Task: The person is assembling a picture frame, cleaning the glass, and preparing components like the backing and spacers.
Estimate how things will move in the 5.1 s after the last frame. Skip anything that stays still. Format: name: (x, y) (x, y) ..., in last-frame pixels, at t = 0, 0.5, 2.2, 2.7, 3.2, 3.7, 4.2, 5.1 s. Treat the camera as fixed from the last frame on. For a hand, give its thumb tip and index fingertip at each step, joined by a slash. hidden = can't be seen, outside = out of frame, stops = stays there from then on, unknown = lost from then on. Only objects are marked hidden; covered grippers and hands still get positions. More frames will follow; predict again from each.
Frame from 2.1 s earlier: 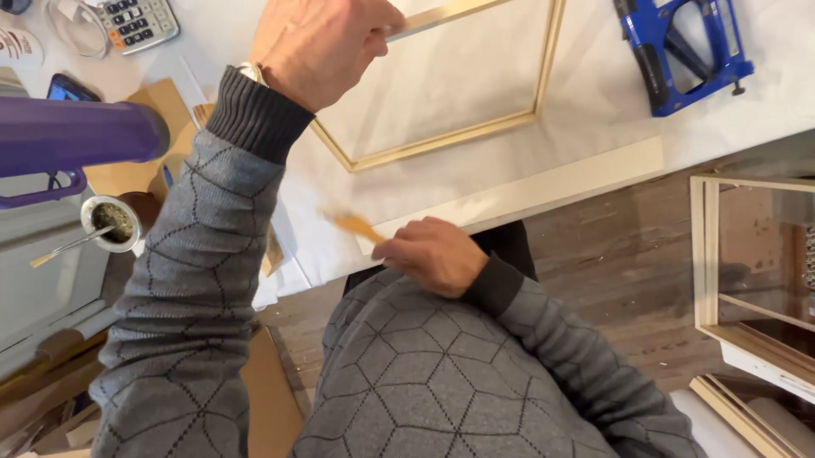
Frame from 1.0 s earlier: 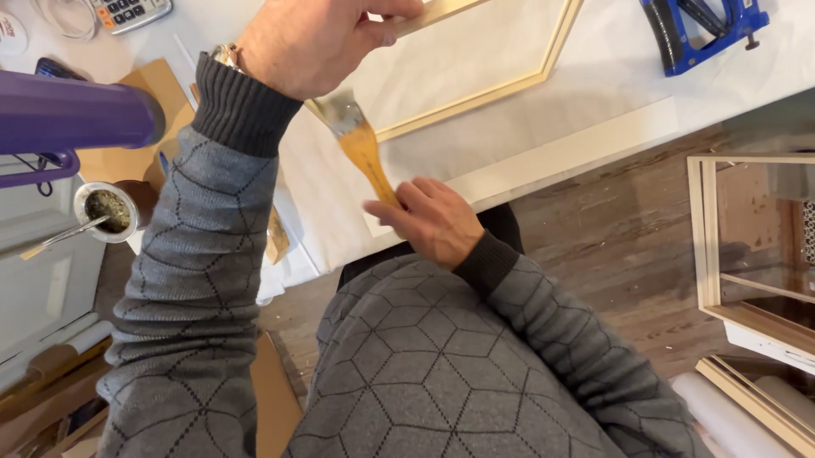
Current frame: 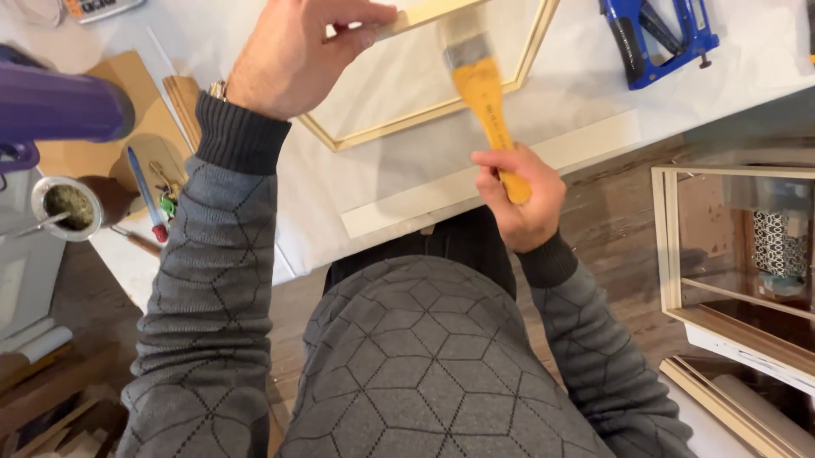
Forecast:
light wooden picture frame with glass: (414, 66) (427, 62) hidden hidden (391, 50) (390, 39) stops
flat brush with yellow handle: (481, 95) (521, 139) (361, 179) (419, 248) (487, 232) (537, 99) (477, 21) outside
worn wooden block: (186, 114) (186, 114) (186, 114) (186, 114) (186, 114) (186, 114) (186, 114) (190, 175)
right hand: (481, 173)/(481, 158) (520, 163)/(516, 160) (370, 223)/(362, 214) (432, 285)/(427, 281) (497, 216)/(478, 211) (495, 102)/(514, 61) (407, 18)/outside (195, 139)/(155, 147)

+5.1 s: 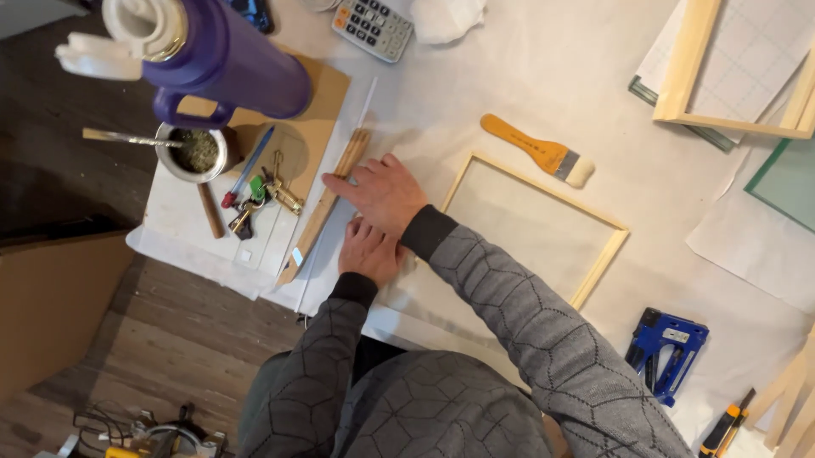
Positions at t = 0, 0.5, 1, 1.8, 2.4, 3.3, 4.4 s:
worn wooden block: (325, 206) (305, 212) (291, 205) (332, 192) stops
short white spacer strip: (336, 197) (336, 197) (336, 197) (540, 273) (576, 315) (564, 272) (417, 213)
left hand: (404, 242)/(400, 224) (397, 233)/(395, 219) (315, 265)/(313, 238) (431, 297)/(429, 291) (432, 269)/(430, 263) (479, 315)/(484, 301) (415, 161)/(418, 134)
right hand: (358, 197)/(326, 177) (346, 183)/(321, 168) (374, 244)/(373, 240) (498, 283)/(486, 273) (625, 340)/(618, 335) (574, 275)/(565, 262) (514, 244)/(514, 232)

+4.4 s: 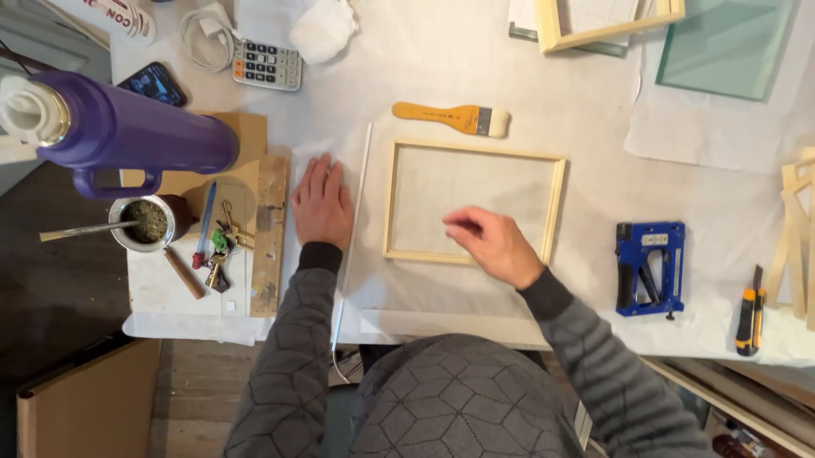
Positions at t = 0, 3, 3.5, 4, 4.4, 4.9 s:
long white spacer strip: hidden hidden (659, 329) (647, 306) (630, 285) (621, 278)
left hand: (345, 187)/(338, 164) (331, 195)/(318, 173) (451, 305)/(446, 289) (418, 270)/(413, 263) (380, 271)/(377, 260) (407, 256)/(406, 254)

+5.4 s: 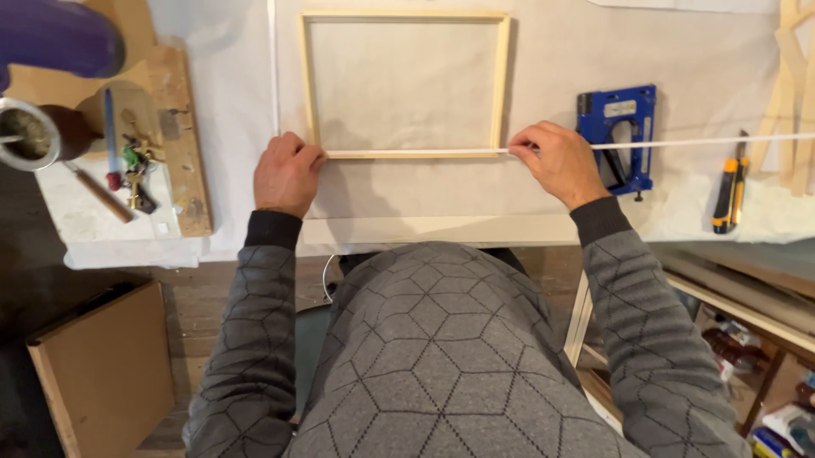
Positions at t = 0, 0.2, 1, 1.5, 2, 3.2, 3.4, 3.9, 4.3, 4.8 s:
long white spacer strip: (573, 148) (598, 148) (647, 147) (652, 145) (645, 144) (623, 142) (622, 142) (623, 142) (633, 145) (645, 137)
black and yellow utility knife: (731, 190) (731, 190) (731, 190) (705, 204) (562, 217) (502, 193) (501, 193) (497, 192) (495, 194) (494, 199)
left hand: (324, 160)/(320, 159) (362, 163)/(357, 153) (482, 158)/(485, 152) (481, 157)/(491, 149) (484, 152)/(489, 147) (482, 156)/(488, 151) stops
right hand: (511, 149)/(517, 145) (513, 150)/(518, 148) (718, 195)/(741, 188) (678, 223)/(707, 232) (557, 235)/(592, 209) (495, 230)/(512, 185) (494, 230)/(511, 186) (491, 234)/(508, 187) (488, 235)/(507, 188) (493, 236)/(517, 192)

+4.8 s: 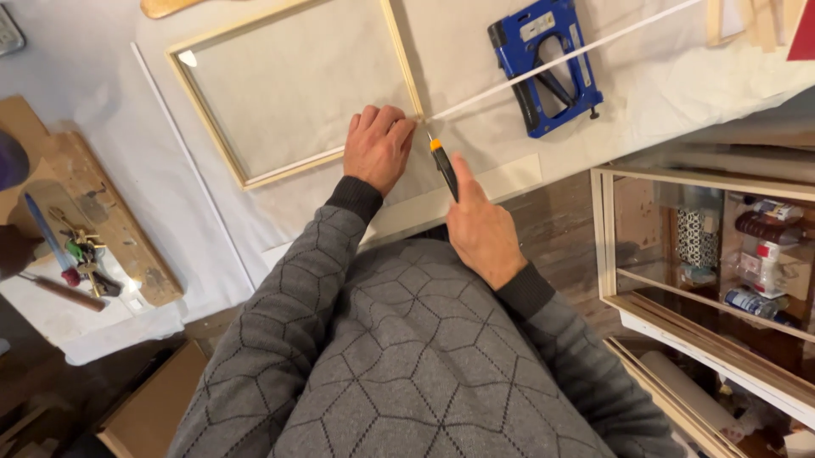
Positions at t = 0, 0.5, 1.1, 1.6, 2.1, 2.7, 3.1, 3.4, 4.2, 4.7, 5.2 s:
long white spacer strip: (573, 53) (632, 42) outside outside outside outside outside outside outside outside outside
black and yellow utility knife: (446, 170) (537, 196) (496, 171) (511, 139) (511, 139) (511, 139) (511, 139) (511, 139) (508, 106) outside outside
left hand: (412, 132)/(414, 126) (443, 108)/(438, 111) (215, 59)/(217, 54) (202, 59)/(210, 51) (167, 46)/(158, 29) (216, 13)/outside outside outside outside stops
right hand: (453, 210)/(460, 158) (537, 214)/(548, 195) (501, 187)/(510, 162) (481, 80)/(483, 31) outside outside outside outside (480, 107)/(491, 72) outside outside

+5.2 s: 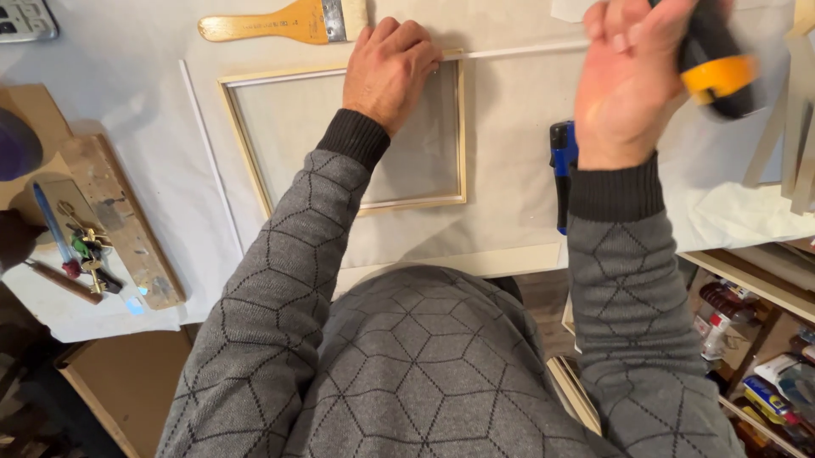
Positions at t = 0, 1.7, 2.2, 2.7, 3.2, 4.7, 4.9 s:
long white spacer strip: (469, 55) (482, 45) (532, 44) (532, 44) (532, 44) hidden hidden
black and yellow utility knife: (707, 51) hidden hidden hidden (613, 206) (436, 302) (433, 298)
left hand: (435, 64)/(433, 59) (431, 64)/(432, 59) (430, 63)/(430, 59) (430, 66)/(427, 52) (429, 47)/(423, 51) (419, 291)/(434, 277) (420, 290)/(438, 277)

